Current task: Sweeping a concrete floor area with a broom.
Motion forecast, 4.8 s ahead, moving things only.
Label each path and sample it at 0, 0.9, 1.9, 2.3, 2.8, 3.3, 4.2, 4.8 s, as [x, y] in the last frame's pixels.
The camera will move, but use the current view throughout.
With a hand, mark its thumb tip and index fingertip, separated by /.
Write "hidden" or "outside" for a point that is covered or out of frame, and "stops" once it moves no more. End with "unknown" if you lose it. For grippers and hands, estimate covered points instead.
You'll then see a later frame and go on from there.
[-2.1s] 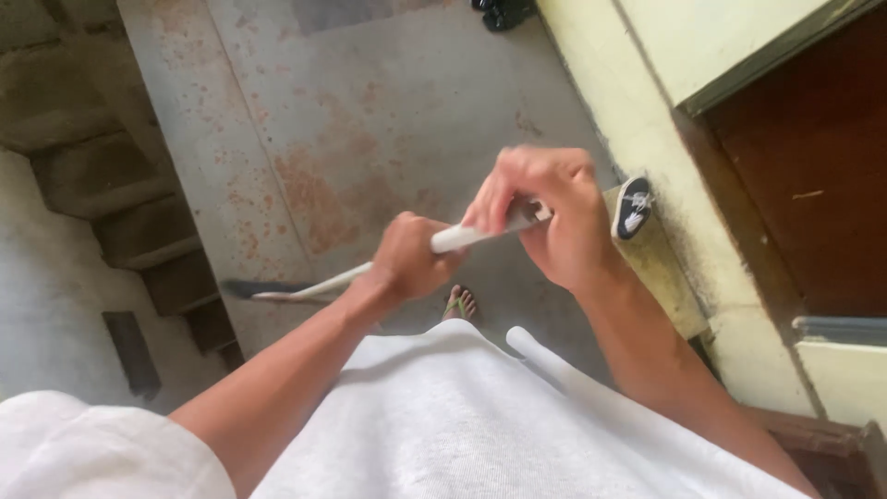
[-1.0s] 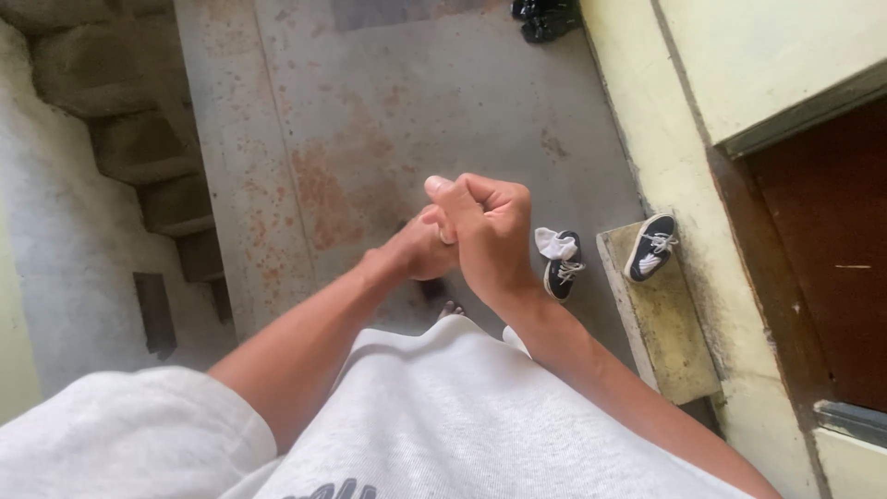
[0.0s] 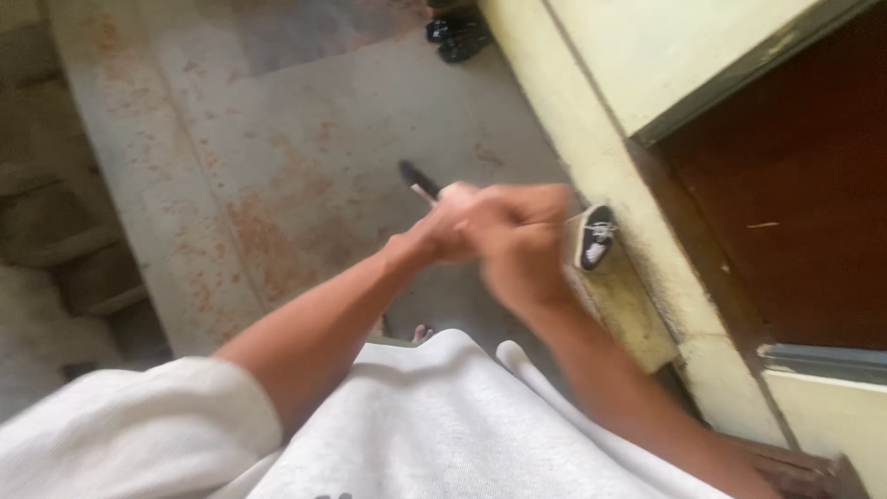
white-handled broom with black bristles: [443, 211] [303, 190] [558, 66] [546, 115] [484, 124] [650, 25] [679, 22] [626, 47]
left hand: [494, 237]/[491, 229] [360, 195]/[362, 182] [590, 106]/[577, 105] [556, 147]/[551, 139] [529, 162]/[512, 162] [675, 98]/[667, 92] [726, 101]/[702, 104] [635, 112]/[618, 109]
right hand: [471, 211]/[462, 231] [291, 95]/[317, 142] outside [617, 21]/[635, 62] [630, 61]/[647, 92] outside/[820, 3] outside outside

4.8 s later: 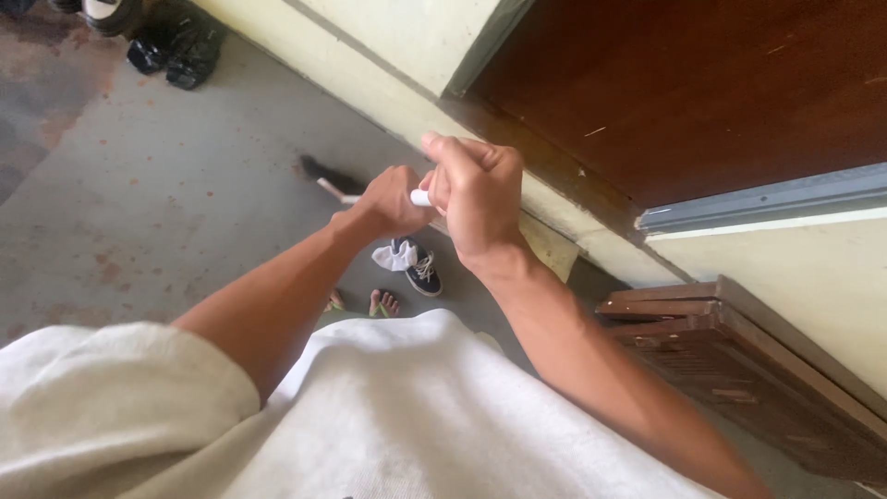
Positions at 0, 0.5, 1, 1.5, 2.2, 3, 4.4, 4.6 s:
white-handled broom with black bristles: [381, 200] [229, 323] [285, 204] [390, 104] [396, 66] [276, 145] [120, 160] [120, 154]
left hand: [436, 215]/[416, 209] [336, 292]/[325, 290] [388, 187]/[371, 196] [495, 88]/[486, 94] [444, 109]/[441, 108] [379, 123]/[354, 133] [243, 153]/[220, 161] [260, 118]/[238, 125]
right hand: [433, 139]/[448, 198] [360, 206]/[379, 240] outside/[447, 112] outside [417, 27]/[430, 69] outside [169, 22]/[185, 63] outside

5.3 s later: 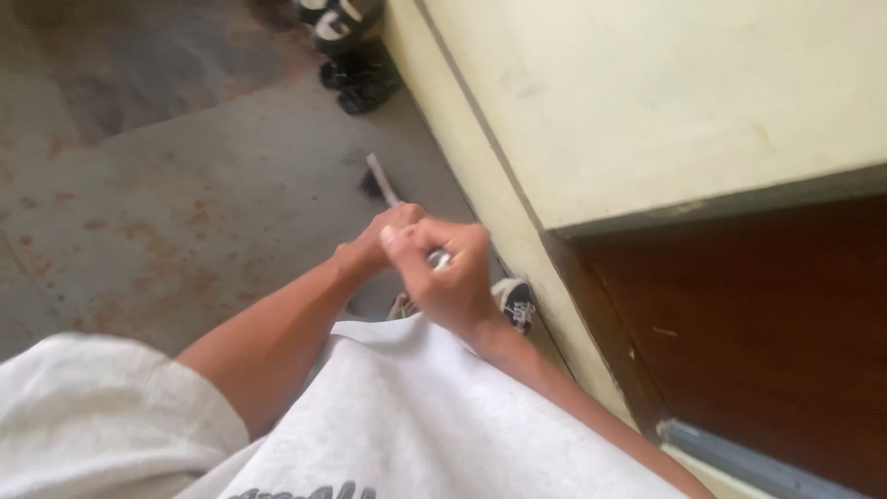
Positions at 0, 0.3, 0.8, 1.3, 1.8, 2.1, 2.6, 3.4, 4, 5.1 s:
white-handled broom with black bristles: [402, 219] [291, 235] [310, 236] [451, 120] [415, 132] [358, 147] [469, 43] [377, 24] [305, 76] [279, 32]
left hand: [431, 243]/[423, 243] [373, 240]/[364, 216] [406, 222]/[386, 226] [465, 115]/[461, 133] [445, 159]/[439, 131] [403, 175]/[380, 166] [509, 62]/[495, 60] [418, 59]/[410, 58] [368, 128]/[359, 128] [350, 82]/[334, 82]
right hand: [393, 235]/[403, 268] [349, 188]/[374, 234] [463, 108]/[475, 150] [432, 90]/[451, 124] [494, 48]/[501, 78] [472, 64]/[485, 79] outside outside [413, 17]/[422, 44] outside

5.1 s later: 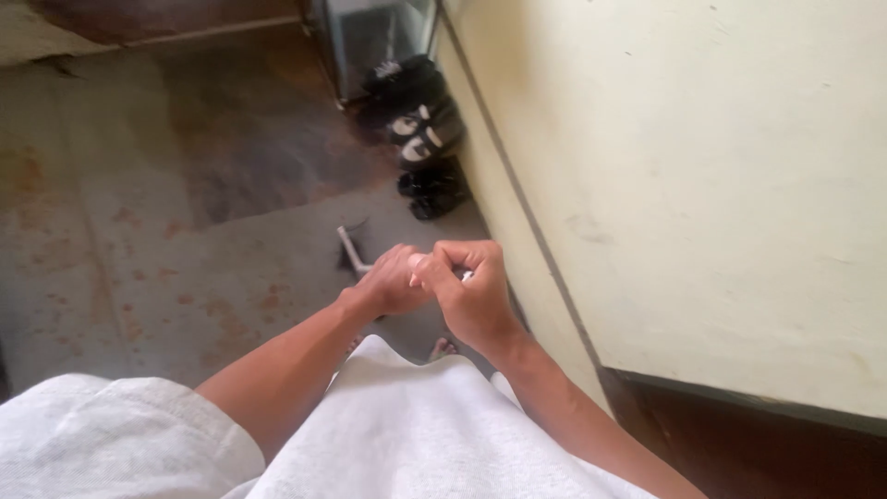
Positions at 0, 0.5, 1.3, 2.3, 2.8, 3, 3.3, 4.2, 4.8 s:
white-handled broom with black bristles: [385, 272] [272, 302] [321, 221] [331, 128] [157, 167] [103, 180] [132, 114] [28, 184] [168, 56]
left hand: [434, 286]/[420, 281] [380, 286]/[361, 286] [372, 229]/[369, 229] [386, 140]/[379, 145] [261, 183]/[257, 186] [237, 192]/[228, 192] [272, 127]/[267, 136] [171, 204]/[170, 200] [264, 83]/[263, 83]
right hand: [421, 259]/[442, 293] [405, 212]/[415, 249] [334, 193]/[359, 223] [287, 94]/[302, 123] [185, 103]/[201, 129] [201, 90]/[206, 109] outside [103, 110]/[106, 128] outside/[105, 7]

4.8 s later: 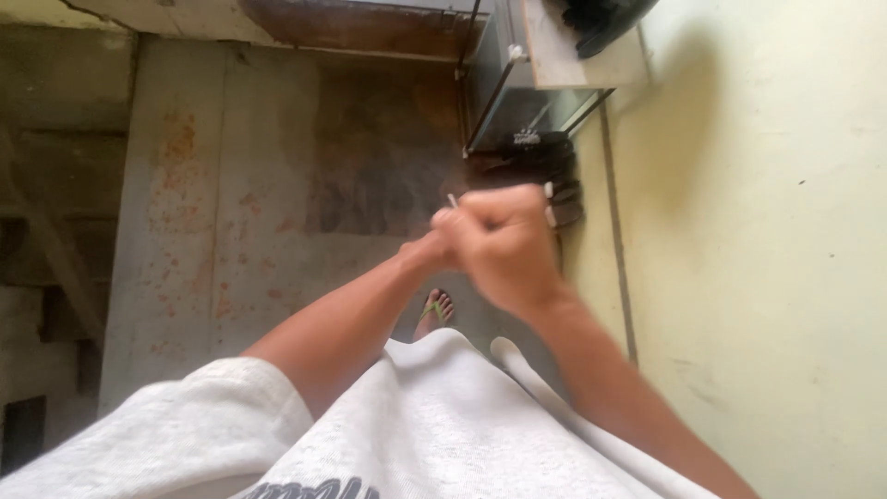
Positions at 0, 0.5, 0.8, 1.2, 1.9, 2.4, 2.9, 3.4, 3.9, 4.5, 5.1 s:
white-handled broom with black bristles: [457, 233] [403, 212] [402, 202] [528, 169] [362, 133] [393, 48] [366, 84] [222, 93] outside outside outside
left hand: [504, 242]/[497, 235] [466, 216]/[452, 227] [456, 206]/[455, 206] [574, 176]/[573, 167] [421, 161]/[408, 161] [481, 92]/[474, 96] [423, 130]/[417, 130] [321, 118]/[317, 123] [410, 16]/[405, 22] [370, 41]/[369, 47] outside
right hand: [455, 211]/[478, 249] [481, 175]/[491, 203] [506, 151]/[510, 173] [557, 122]/[565, 156] [422, 97]/[428, 126] outside [358, 26]/[360, 50] outside/[351, 9] outside outside outside

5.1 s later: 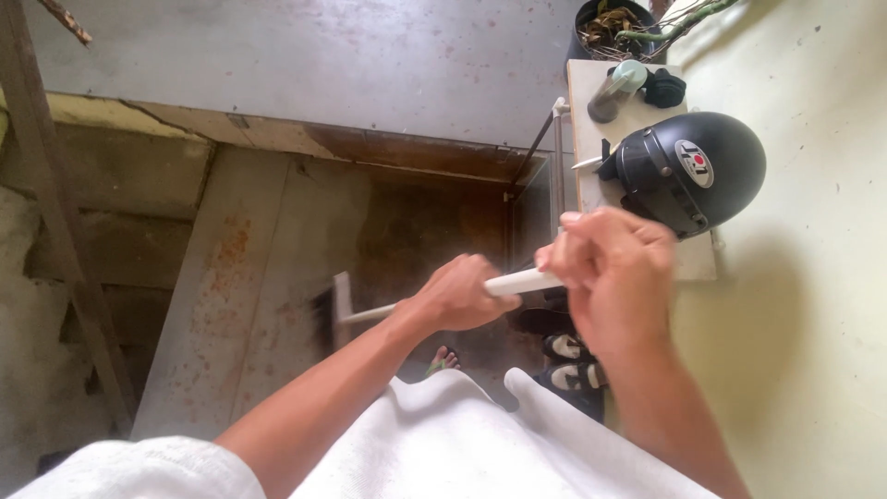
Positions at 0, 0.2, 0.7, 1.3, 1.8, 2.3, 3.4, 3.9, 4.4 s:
white-handled broom with black bristles: [409, 305] [469, 272] [360, 245] [315, 222] [376, 245] [277, 240] [410, 195] [379, 173] [509, 159]
left hand: [506, 303]/[491, 303] [535, 283]/[516, 290] [419, 272]/[415, 269] [429, 247]/[424, 249] [432, 275]/[441, 263] [345, 264]/[344, 261] [465, 234]/[463, 230] [453, 203]/[443, 204] [559, 199]/[549, 195]
right hand: [573, 217]/[592, 268] [533, 210]/[534, 249] [395, 221]/[402, 250] [437, 126]/[442, 174] [362, 223]/[358, 252] [292, 225]/[296, 247] [431, 188]/[436, 214] [530, 107]/[542, 134] [553, 106]/[551, 134]

